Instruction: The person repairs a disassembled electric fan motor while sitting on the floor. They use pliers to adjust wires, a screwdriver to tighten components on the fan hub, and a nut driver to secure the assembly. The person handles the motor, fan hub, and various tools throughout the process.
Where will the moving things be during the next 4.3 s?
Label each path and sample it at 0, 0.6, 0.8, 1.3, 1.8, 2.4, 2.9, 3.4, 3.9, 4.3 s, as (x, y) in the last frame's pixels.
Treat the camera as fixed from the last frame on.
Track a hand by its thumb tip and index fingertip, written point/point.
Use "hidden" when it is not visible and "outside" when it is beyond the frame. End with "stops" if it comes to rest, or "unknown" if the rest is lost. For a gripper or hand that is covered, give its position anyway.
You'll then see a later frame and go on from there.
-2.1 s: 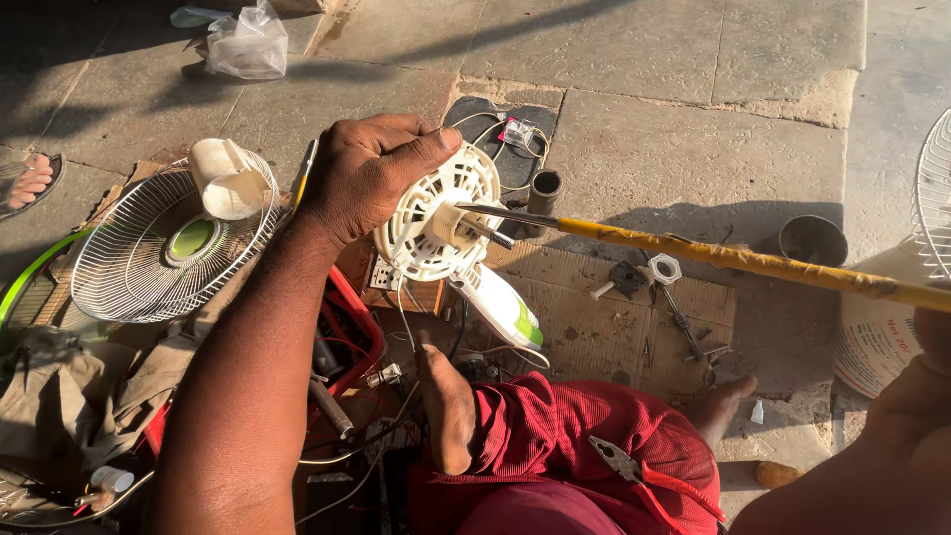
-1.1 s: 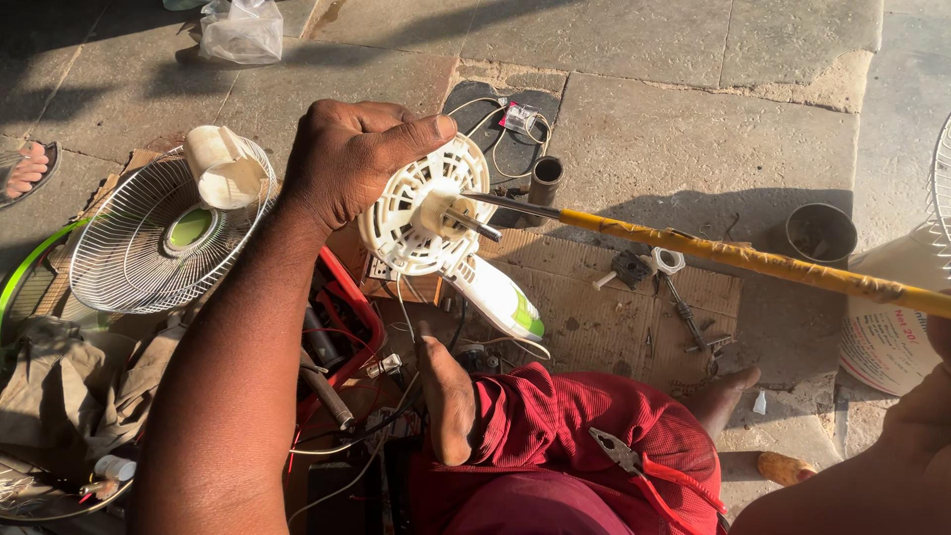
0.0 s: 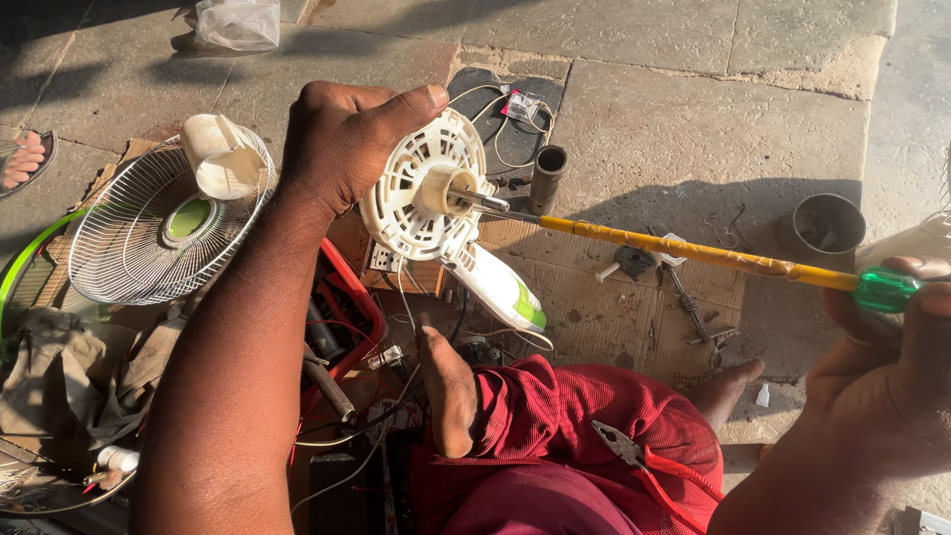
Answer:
long yellow screwdriver with green handle: (721, 257) (721, 254) (720, 254) (729, 261) (749, 249) (751, 236) (758, 249) (761, 248) (760, 261) (759, 266)
right hand: (920, 309)/(917, 292) (930, 304)/(916, 291) (929, 300)/(916, 290) outside/(945, 321) outside outside outside outside outside outside

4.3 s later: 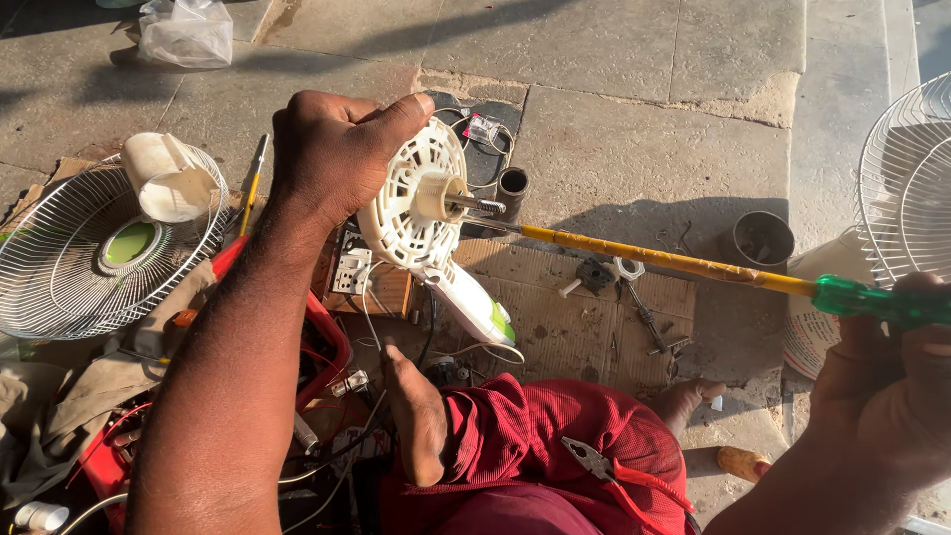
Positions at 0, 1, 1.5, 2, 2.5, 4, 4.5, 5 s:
white fan motor assembly: (415, 196) (452, 194) (444, 206) (437, 215) (431, 206) (417, 191) (476, 183) (465, 218)
long yellow screwdriver with green handle: (713, 269) (594, 325) (606, 363) stops
small round metal tin: (762, 239) (762, 239) (762, 239) (703, 243) (641, 257) (599, 322) stops
small screw: hidden hidden hidden hidden hidden hidden (642, 218) (489, 199)
left hand: (421, 103)/(396, 151) (450, 134)/(442, 136) unknown
right hand: (910, 310)/(921, 303) (576, 329)/(575, 312) (718, 270)/(731, 261) (689, 293)/(694, 284) (636, 304)/(641, 293) (603, 318)/(604, 312) (661, 225)/(661, 218) (507, 206)/(541, 158)

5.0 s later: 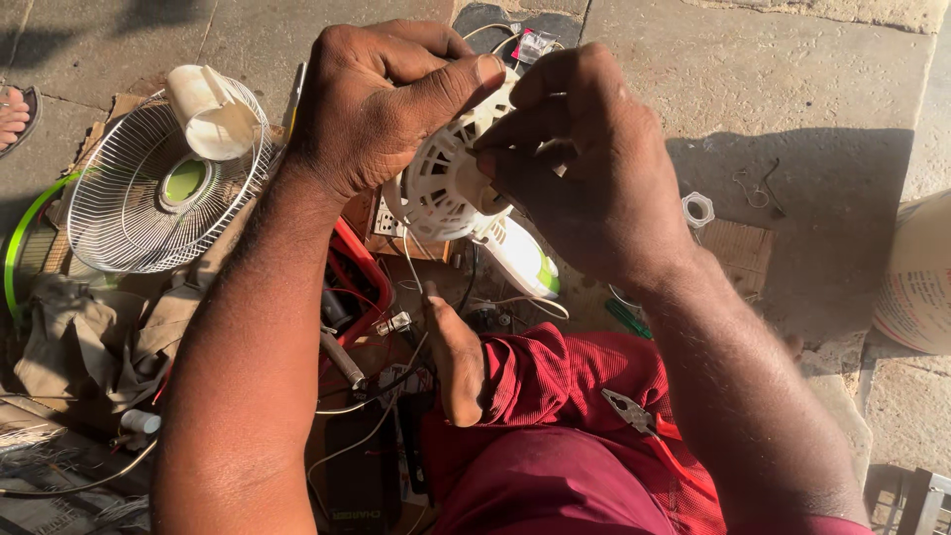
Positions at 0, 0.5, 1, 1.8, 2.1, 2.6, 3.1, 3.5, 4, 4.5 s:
white fan motor assembly: (449, 171) (449, 160) (461, 165) (473, 157) (480, 146) (470, 143) (475, 162) (541, 125) (558, 99) (602, 72)
small screw: (473, 150) (466, 136) (468, 124) (482, 119) hidden hidden hidden hidden hidden hidden
left hand: (487, 77)/(461, 105) (493, 57)/(451, 97) (506, 54)/(457, 101) (535, 30)/(461, 100) (500, 2)/(460, 73) outside/(494, 45) (475, 16)/(470, 78) (508, 198)/(537, 80) (567, 174)/(560, 24) (619, 146)/(596, 2)
right hand: (495, 157)/(535, 98) (485, 142)/(525, 79) (486, 130)/(538, 68) (489, 119)/(540, 61) (492, 120)/(506, 59) (496, 135)/outside (507, 161)/(506, 63) (571, 127)/(589, 73) (612, 108)/(609, 71) (609, 171)/(611, 53)

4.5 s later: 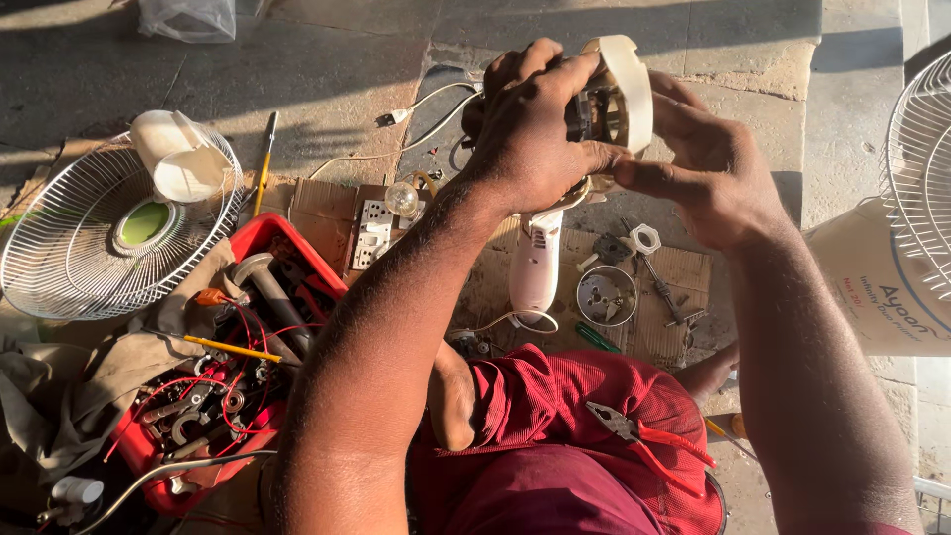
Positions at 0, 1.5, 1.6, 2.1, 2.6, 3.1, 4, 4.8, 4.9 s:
white fan motor assembly: (606, 107) (528, 131) (534, 127) (536, 131) (519, 150) (527, 130) (505, 143) (501, 154) (504, 154)
small screw: hidden hidden hidden hidden hidden hidden (564, 120) (531, 111) (533, 111)
left hand: (615, 170)/(595, 54) (565, 82)/(529, 109) (567, 77)/(531, 72) (559, 64)/(535, 70) (571, 71)/(533, 72) (554, 60)/(522, 74) (540, 65)/(501, 84) (558, 74)/(513, 92) (562, 71)/(516, 89)
right hand: (623, 183)/(615, 91) (487, 213)/(545, 116) (480, 215)/(549, 110) (500, 218)/(556, 119) (538, 131)/(554, 119) (604, 135)/(613, 127) (553, 136)/(547, 116) (528, 124)/(538, 114) (532, 126)/(543, 115)

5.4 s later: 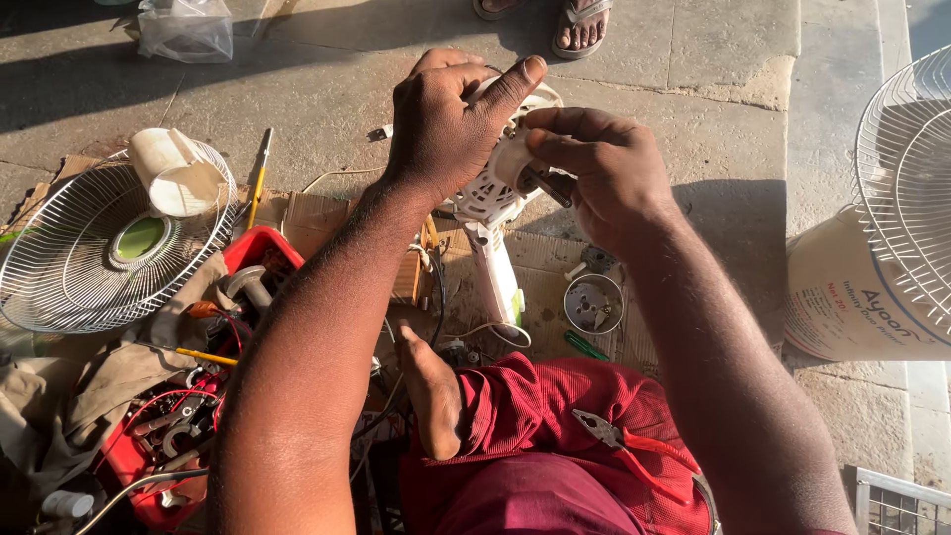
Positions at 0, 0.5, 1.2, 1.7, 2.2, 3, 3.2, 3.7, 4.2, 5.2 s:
white fan motor assembly: (502, 160) (502, 152) (495, 150) (490, 146) (482, 139) stops
long yellow screwdriver with green handle: (597, 354) (597, 354) (661, 315) (827, 178) (761, 220) (732, 214) (735, 213) (739, 205) (760, 187) (756, 199)
small screw: (516, 131) (494, 114) (494, 114) (494, 114) (494, 114) (494, 114) (494, 114) (494, 114) (494, 114) hidden
left hand: (533, 89)/(493, 101) (526, 89)/(490, 94) (508, 77)/(471, 94) (504, 67)/(468, 102) (491, 55)/(449, 113) (496, 54)/(453, 115) (499, 57)/(455, 115) (503, 55)/(460, 109) (506, 57)/(462, 104) (496, 65)/(443, 93)
right hand: (540, 134)/(530, 123) (612, 329)/(615, 327) (636, 326)/(631, 302) (890, 304)/(915, 265) (942, 330)/(939, 299) (921, 310)/(912, 281) (916, 314)/(904, 285) outside/(910, 293) outside/(933, 312) outside

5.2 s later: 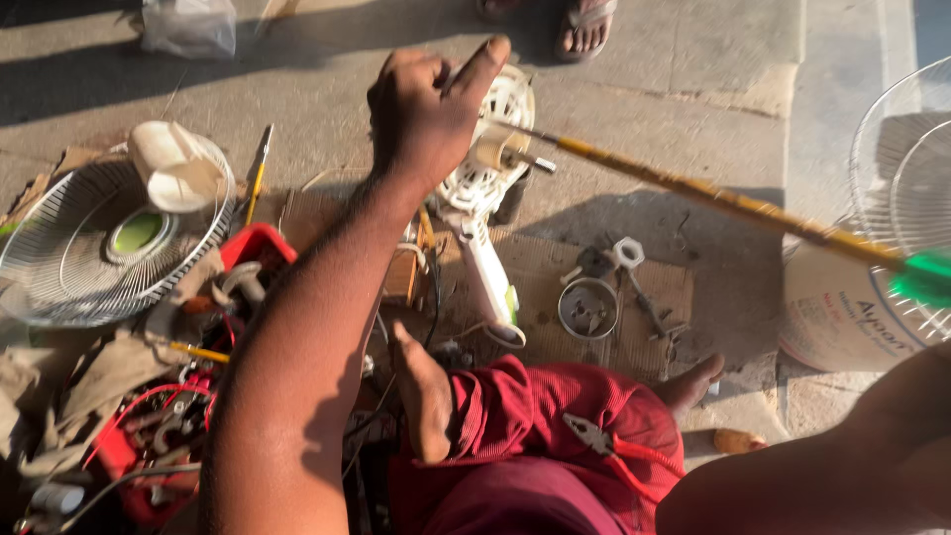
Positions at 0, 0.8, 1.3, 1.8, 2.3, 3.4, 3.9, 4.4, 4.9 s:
white fan motor assembly: (483, 141) (484, 186) (487, 182) (485, 180) (482, 182) (488, 181) (491, 185) (492, 165) (483, 160)
long yellow screwdriver with green handle: (750, 210) (759, 244) (758, 248) (754, 248) (741, 234) (752, 256) (771, 244) (777, 227) (770, 227)
left hand: (498, 73)/(445, 99) (500, 114)/(458, 137) (501, 111)/(457, 134) (500, 110)/(459, 132) (497, 111)/(458, 134) (503, 112)/(473, 153) (507, 98)/(464, 135) (517, 91)/(475, 113) (512, 121)/(479, 112)
right hand: outside outside outside (937, 286)/outside (941, 269)/outside (948, 270)/outside outside (937, 274)/outside (947, 312)/(947, 280)

